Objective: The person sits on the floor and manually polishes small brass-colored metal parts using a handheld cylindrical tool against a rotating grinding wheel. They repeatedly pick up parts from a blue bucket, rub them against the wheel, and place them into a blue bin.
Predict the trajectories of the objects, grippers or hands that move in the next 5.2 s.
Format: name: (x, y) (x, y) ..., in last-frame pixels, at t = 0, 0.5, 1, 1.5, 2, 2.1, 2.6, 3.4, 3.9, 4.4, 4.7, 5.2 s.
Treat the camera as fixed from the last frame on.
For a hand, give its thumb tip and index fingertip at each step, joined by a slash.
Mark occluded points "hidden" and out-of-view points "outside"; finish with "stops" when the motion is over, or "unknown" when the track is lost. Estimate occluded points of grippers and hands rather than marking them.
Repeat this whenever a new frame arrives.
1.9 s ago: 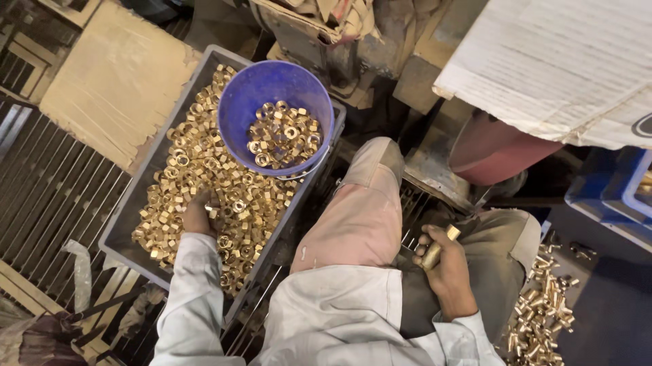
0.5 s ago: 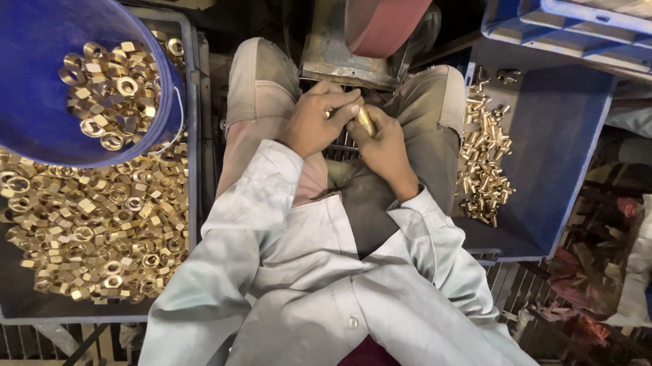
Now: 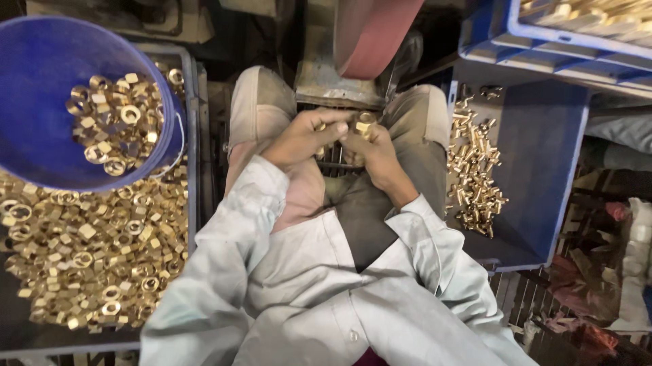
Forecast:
brass cylindrical holder tool: (361, 137) (348, 101) hidden hidden hidden hidden hidden (328, 198) (329, 154) (327, 142) (327, 139) (327, 144)
handful of brass hex nuts: (322, 139) (317, 114) (309, 97) (308, 97) (307, 96) (303, 100) (304, 106) (259, 199) (93, 182) (269, 154) (282, 148) (298, 162)
brass hex nut: (364, 123) (348, 88) (341, 71) (340, 71) (337, 71) (336, 73) (335, 78) (325, 200) hidden hidden hidden hidden
brass hex nut: hidden hidden hidden hidden hidden hidden hidden hidden hidden (275, 130) (295, 131) (319, 134)
left hand: (344, 127)/(358, 115) (332, 84)/(338, 97) (325, 67)/(332, 72) (327, 64)/(324, 75) (322, 66)/(329, 73) (320, 67)/(328, 72) (318, 74)/(326, 79) (326, 238)/(300, 185) (127, 163)/(67, 146) (258, 124)/(275, 108) (288, 124)/(306, 108) (317, 132)/(331, 125)
right hand: (343, 135)/(345, 137) (328, 101)/(334, 109) (321, 87)/(324, 94) (319, 89)/(321, 93) (318, 87)/(323, 93) (317, 91)/(321, 97) (317, 96)/(319, 103) (291, 191)/(294, 182) (305, 154)/(319, 168) (303, 142)/(319, 156) (312, 141)/(319, 147) (308, 152)/(309, 154)

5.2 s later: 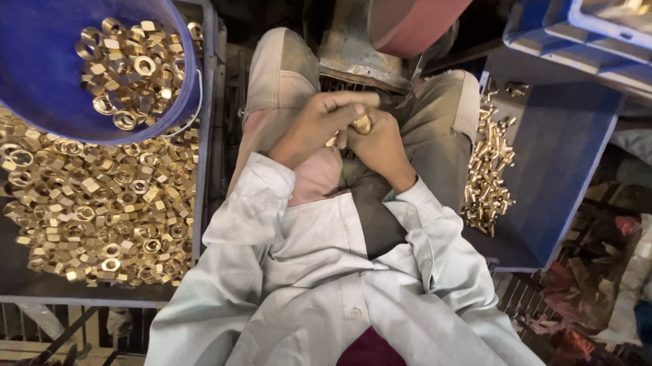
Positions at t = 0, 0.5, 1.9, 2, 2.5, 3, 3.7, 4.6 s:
brass cylindrical holder tool: (363, 124) (384, 95) hidden hidden hidden (389, 160) (376, 92) hidden
handful of brass hex nuts: (332, 139) (344, 104) (351, 76) (354, 73) (339, 82) (329, 110) (339, 102) (340, 85)
brass hex nut: (360, 112) (387, 82) (389, 52) (393, 50) (377, 57) (395, 166) (380, 79) (373, 58)
left hand: (359, 110)/(373, 103) (372, 77)/(385, 76) (374, 46)/(378, 55) (378, 44)/(382, 52) (364, 51)/(371, 56) (344, 76)/(355, 71) (364, 71)/(376, 75) (360, 51)/(369, 55)
right hand: (342, 130)/(343, 132) (360, 92)/(359, 100) (364, 67)/(361, 74) (367, 65)/(366, 74) (353, 72)/(352, 78) (350, 129)/(365, 145) (353, 83)/(350, 90) (353, 64)/(352, 74)

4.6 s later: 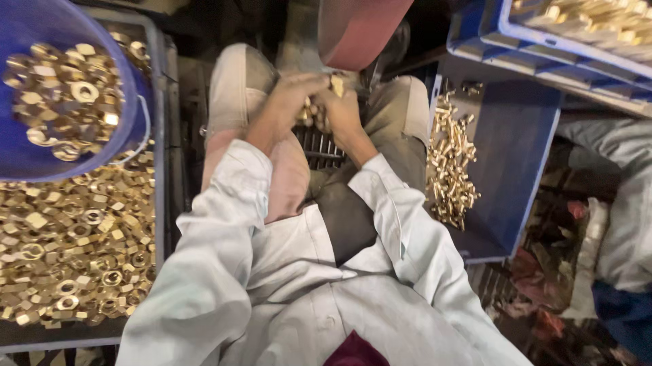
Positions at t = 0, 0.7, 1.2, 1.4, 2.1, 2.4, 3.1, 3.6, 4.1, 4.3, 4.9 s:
brass cylindrical holder tool: hidden (310, 157) (338, 136) (338, 134) (323, 133) (324, 135) (332, 130) (338, 128) (347, 97) hidden hidden
handful of brass hex nuts: (307, 112) (274, 178) (131, 193) (271, 148) (302, 143) (303, 150) (303, 154) (301, 139) (310, 120) (306, 114) (300, 113)
brass hex nut: (337, 84) (309, 158) hidden hidden hidden hidden hidden hidden hidden hidden hidden
brass hex nut: hidden hidden hidden (271, 132) (314, 123) (318, 130) (328, 121) (341, 117) (348, 87) (340, 81) (333, 83)
left hand: (324, 79)/(333, 82) (316, 174)/(302, 141) (109, 157)/(102, 126) (276, 117)/(286, 103) (314, 107)/(330, 107) (321, 106)/(340, 111) (331, 112)/(334, 130) (320, 105)/(332, 106) (332, 83)/(343, 91) (324, 78)/(330, 87) (318, 77)/(327, 87)
right hand: (318, 90)/(318, 99) (295, 155)/(298, 148) (311, 131)/(321, 142) (314, 132)/(323, 144) (308, 143)/(313, 137) (312, 147)/(312, 139) (317, 138)/(317, 139) (316, 127)/(318, 133) (327, 102)/(332, 111) (320, 96)/(326, 104) (316, 96)/(317, 102)

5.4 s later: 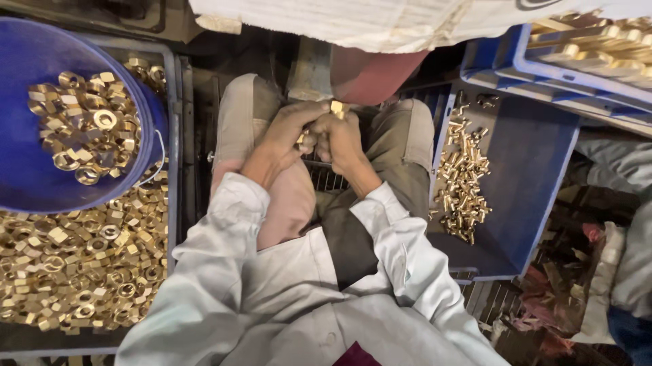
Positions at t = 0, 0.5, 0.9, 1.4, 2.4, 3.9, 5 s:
brass cylindrical holder tool: hidden hidden (342, 165) (341, 224) (349, 123) (350, 170) (322, 167)
handful of brass hex nuts: (304, 140) (311, 137) (292, 191) (282, 265) (311, 144) (208, 215) hidden
brass hex nut: (337, 108) (342, 104) (343, 163) (345, 225) (351, 114) (218, 193) hidden
left hand: (323, 104)/(333, 112) (326, 103)/(334, 107) (311, 161)/(321, 142) (332, 273)/(317, 233) (336, 112)/(340, 115) (240, 202)/(206, 179) (318, 148)/(328, 145)
right hand: (320, 124)/(319, 128) (325, 120)/(327, 124) (311, 164)/(321, 167) (316, 207)/(324, 211) (326, 123)/(326, 131) (325, 157)/(335, 167) (309, 170)/(311, 170)

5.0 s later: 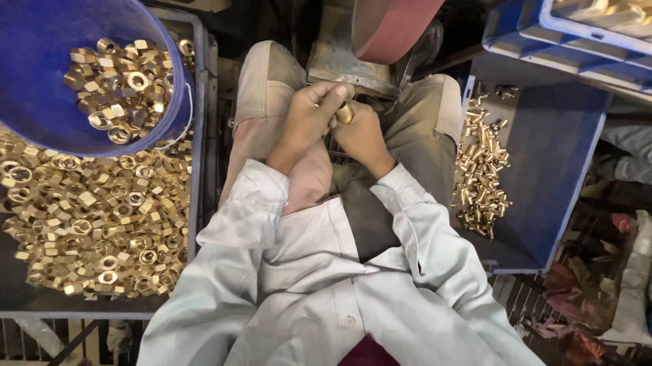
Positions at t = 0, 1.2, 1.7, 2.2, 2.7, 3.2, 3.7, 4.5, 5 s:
brass cylindrical holder tool: (344, 114) (368, 73) (365, 70) (364, 69) (366, 68) (365, 59) (368, 138) (366, 90) (363, 74)
brass hex nut: (343, 103) (369, 58) (366, 55) (362, 52) (367, 53) (364, 46) (369, 144) (368, 75) (366, 61)
left hand: (342, 89)/(351, 91) (353, 60)/(362, 66) (347, 57)/(354, 62) (346, 56)/(354, 63) (352, 56)/(358, 64) (348, 48)/(354, 54) (327, 119)/(329, 104) (354, 75)/(366, 73) (350, 60)/(356, 66)
right hand: (331, 117)/(333, 117) (346, 80)/(348, 86) (341, 74)/(345, 80) (341, 74)/(345, 81) (344, 72)/(347, 79) (341, 66)/(344, 72) (340, 112)/(353, 125) (349, 80)/(345, 87) (344, 70)/(341, 78)

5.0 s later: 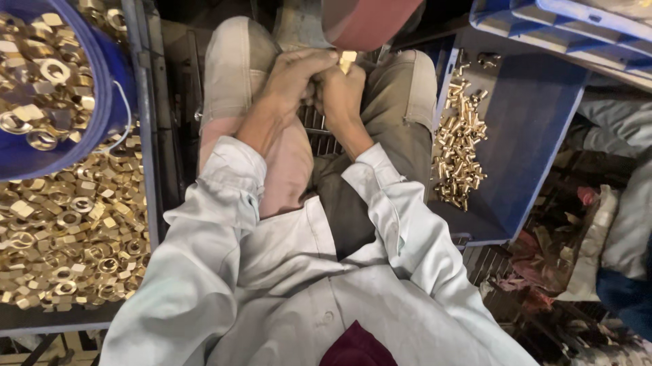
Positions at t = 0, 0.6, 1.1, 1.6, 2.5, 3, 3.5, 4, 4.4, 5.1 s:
brass cylindrical holder tool: (344, 68) (358, 141) (334, 163) (344, 125) (323, 117) (332, 120) (340, 122) (351, 99) (345, 80) hidden
handful of brass hex nuts: (309, 95) (285, 149) hidden hidden (290, 115) hidden hidden hidden hidden hidden
brass hex nut: (348, 58) (360, 130) (341, 154) (249, 136) (46, 94) stops
brass hex nut: hidden hidden hidden hidden (299, 100) (320, 107) (340, 113) (354, 86) (346, 70) (344, 61)
left hand: (329, 54)/(336, 60) (325, 149)/(326, 115) (346, 186)/(333, 145) (56, 140)/outside (298, 98)/(298, 71) (320, 110)/(328, 96) (330, 100)/(338, 76) (334, 85)/(350, 84) (331, 65)/(341, 66) (327, 55)/(333, 57)
right hand: (322, 63)/(319, 72) (331, 120)/(341, 134) (306, 134)/(318, 144) (313, 112)/(327, 126) (312, 123)/(317, 122) (310, 119)/(315, 115) (314, 122)/(318, 122) (323, 94)/(328, 98) (322, 83)/(327, 89) (320, 75)/(325, 79)

